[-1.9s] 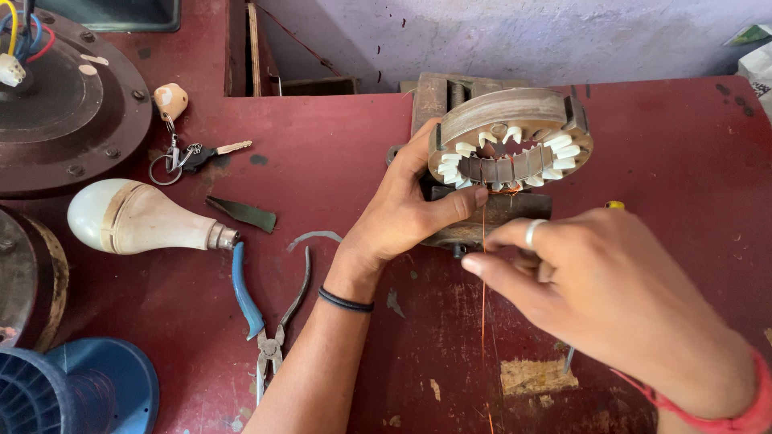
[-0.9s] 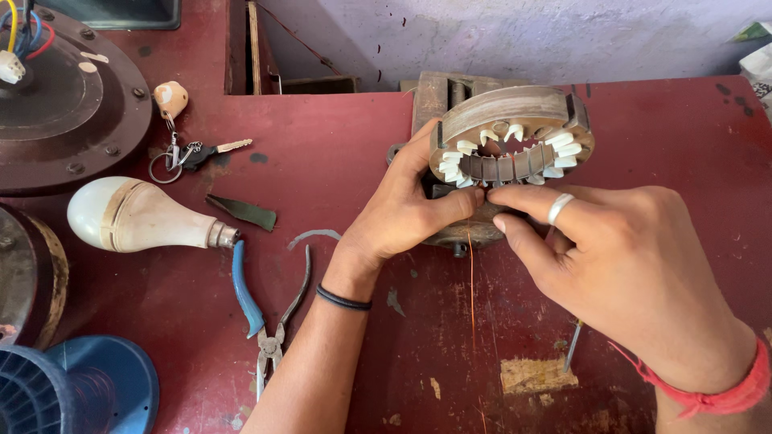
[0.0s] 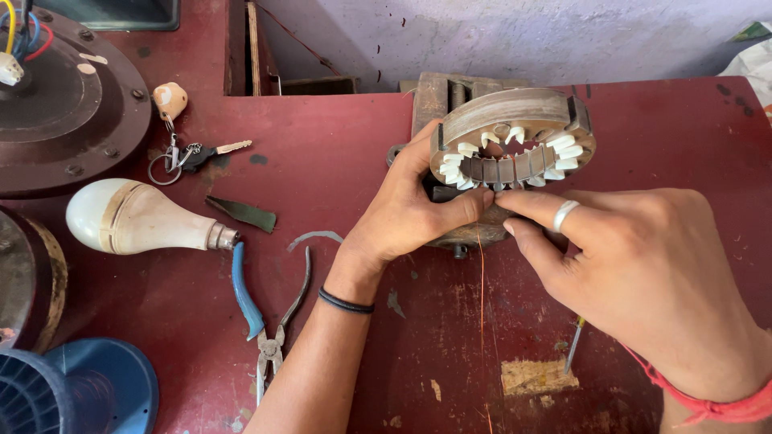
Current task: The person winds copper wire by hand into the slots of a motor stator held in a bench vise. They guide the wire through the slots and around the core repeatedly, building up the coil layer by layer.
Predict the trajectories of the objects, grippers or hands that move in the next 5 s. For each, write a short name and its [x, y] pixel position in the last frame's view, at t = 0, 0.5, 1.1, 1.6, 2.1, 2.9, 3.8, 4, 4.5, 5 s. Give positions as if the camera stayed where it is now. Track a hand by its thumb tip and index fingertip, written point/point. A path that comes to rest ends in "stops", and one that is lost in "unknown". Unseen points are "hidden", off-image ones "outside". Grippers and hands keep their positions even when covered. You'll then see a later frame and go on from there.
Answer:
right hand: [518, 227]/[508, 202] [521, 221]/[511, 200] [527, 216]/[532, 202] [519, 212]/[507, 199] [524, 207]/[501, 196] [555, 209]/[546, 197] [551, 202]/[554, 189] [523, 211]/[561, 182] [519, 198]/[524, 175] [517, 190]/[522, 145]

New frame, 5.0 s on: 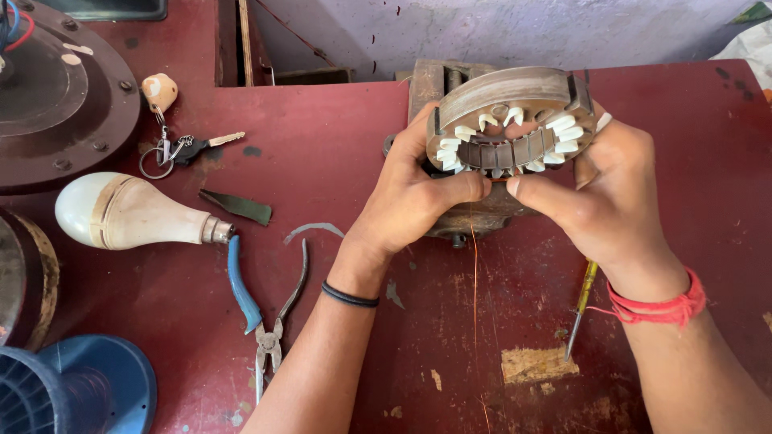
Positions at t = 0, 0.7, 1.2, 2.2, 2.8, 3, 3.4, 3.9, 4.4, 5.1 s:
thin copper wire: [475, 280] [478, 279] [475, 278] [475, 278] [475, 279] [476, 281] [477, 285] [474, 295] [451, 280] [435, 292]
right hand: [513, 179]/[517, 132] [522, 183]/[510, 145] [508, 185]/[502, 123] [527, 182]/[519, 149] [524, 184]/[513, 156] [523, 185]/[514, 155] [521, 192]/[510, 141] [483, 310]/[442, 272] [443, 407]/[471, 392] [445, 433]/[440, 410]

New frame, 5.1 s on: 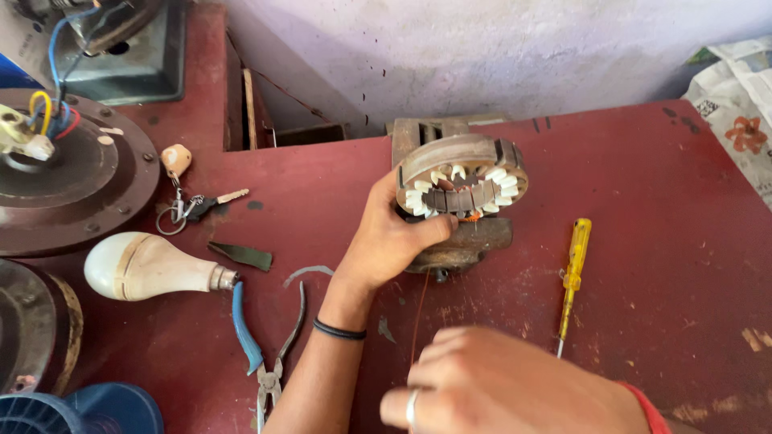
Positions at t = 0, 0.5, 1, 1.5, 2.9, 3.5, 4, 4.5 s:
thin copper wire: [419, 313] [453, 322] [453, 328] [448, 336] [426, 348] [529, 286] [489, 292] [460, 308]
left hand: [451, 223]/[452, 172] [456, 228]/[459, 184] [459, 230]/[461, 186] [467, 233]/[461, 187] [468, 233]/[457, 194] [454, 240]/[453, 177] [465, 238]/[457, 174] [469, 232]/[460, 177]
right hand: outside/[429, 421] [456, 296]/[448, 282] [452, 311]/[447, 299] [451, 313]/[447, 300] outside/[522, 422] [531, 244]/[532, 222] [493, 249]/[481, 217] [458, 243]/[469, 208]

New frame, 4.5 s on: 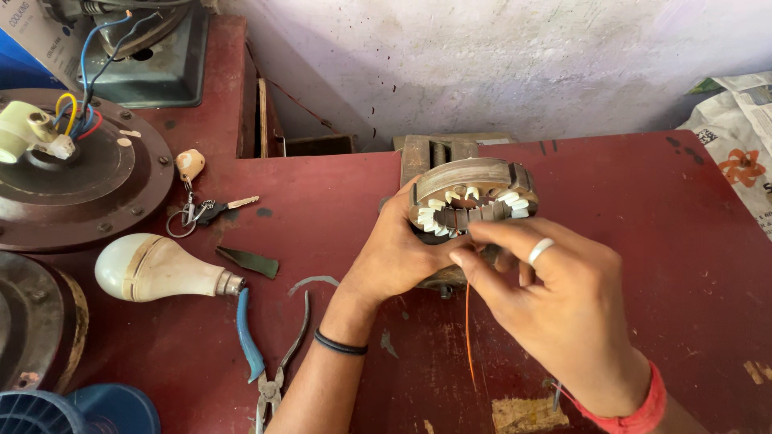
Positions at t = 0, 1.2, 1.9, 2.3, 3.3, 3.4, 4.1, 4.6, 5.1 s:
thin copper wire: [467, 319] [510, 325] [557, 305] [553, 328] [486, 327] [482, 328] [452, 362] [474, 305] [478, 317]
left hand: [478, 243]/[472, 189] [481, 246]/[474, 194] [480, 245]/[472, 192] [482, 245]/[472, 186] [483, 268]/[474, 179] [484, 264]/[473, 183] [463, 214]/[464, 184] [469, 216]/[467, 188] [480, 249]/[472, 190]
right hand: [468, 255]/[481, 220] outside [586, 298]/[563, 247] [529, 306]/[507, 280] [479, 257]/[472, 194] [482, 255]/[475, 197] [429, 321]/[443, 298] [476, 300]/[473, 282] [482, 304]/[484, 287]

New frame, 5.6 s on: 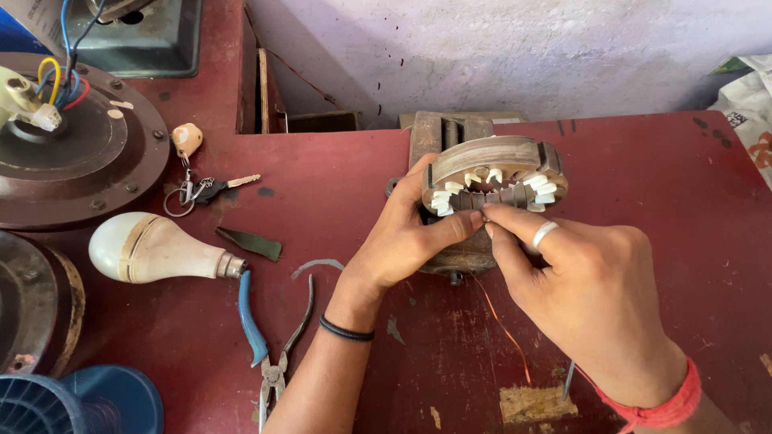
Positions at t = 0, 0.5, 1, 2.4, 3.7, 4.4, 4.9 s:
thin copper wire: [497, 317] [493, 316] [487, 314] [490, 314] [462, 325] [456, 323] [451, 320]
left hand: [479, 222]/[479, 176] [478, 224]/[483, 185] [482, 227]/[483, 183] [487, 232]/[486, 176] [487, 230]/[486, 175] [479, 228]/[476, 163] [472, 222]/[469, 160]
right hand: [494, 230]/[493, 208] [503, 226]/[496, 208] [504, 230]/[499, 216] [496, 299]/[490, 269] [515, 322]/[518, 289] [496, 225]/[525, 148] [490, 224]/[493, 176]

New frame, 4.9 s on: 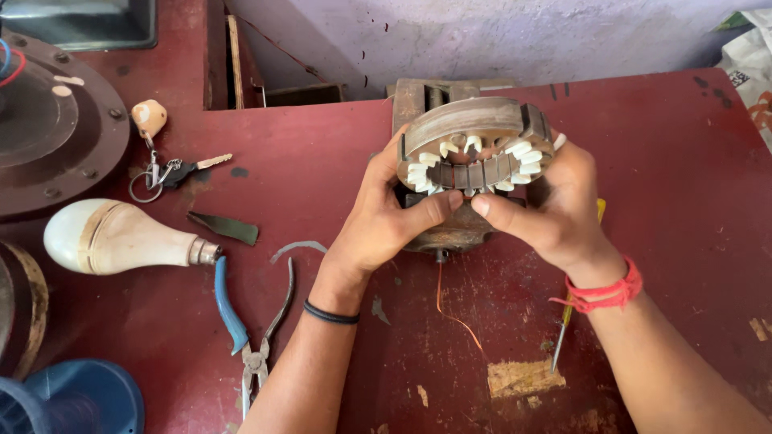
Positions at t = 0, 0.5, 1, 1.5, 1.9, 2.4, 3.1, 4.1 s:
thin copper wire: [439, 307] [442, 307] [441, 316] [455, 339] [467, 356] [473, 358] [464, 371] [490, 423]
left hand: [459, 203]/[455, 136] [460, 204]/[460, 159] [440, 211]/[439, 161] [437, 224]/[439, 179] [439, 221]/[440, 187] [437, 220]/[433, 185] [445, 231]/[441, 197] [443, 226]/[428, 174]
right hand: [478, 205]/[481, 153] [491, 209]/[492, 153] [474, 209]/[470, 157] [463, 220]/[461, 180] [468, 218]/[466, 176] [462, 221]/[462, 182] [477, 261]/[473, 246] [578, 414]/[523, 399]

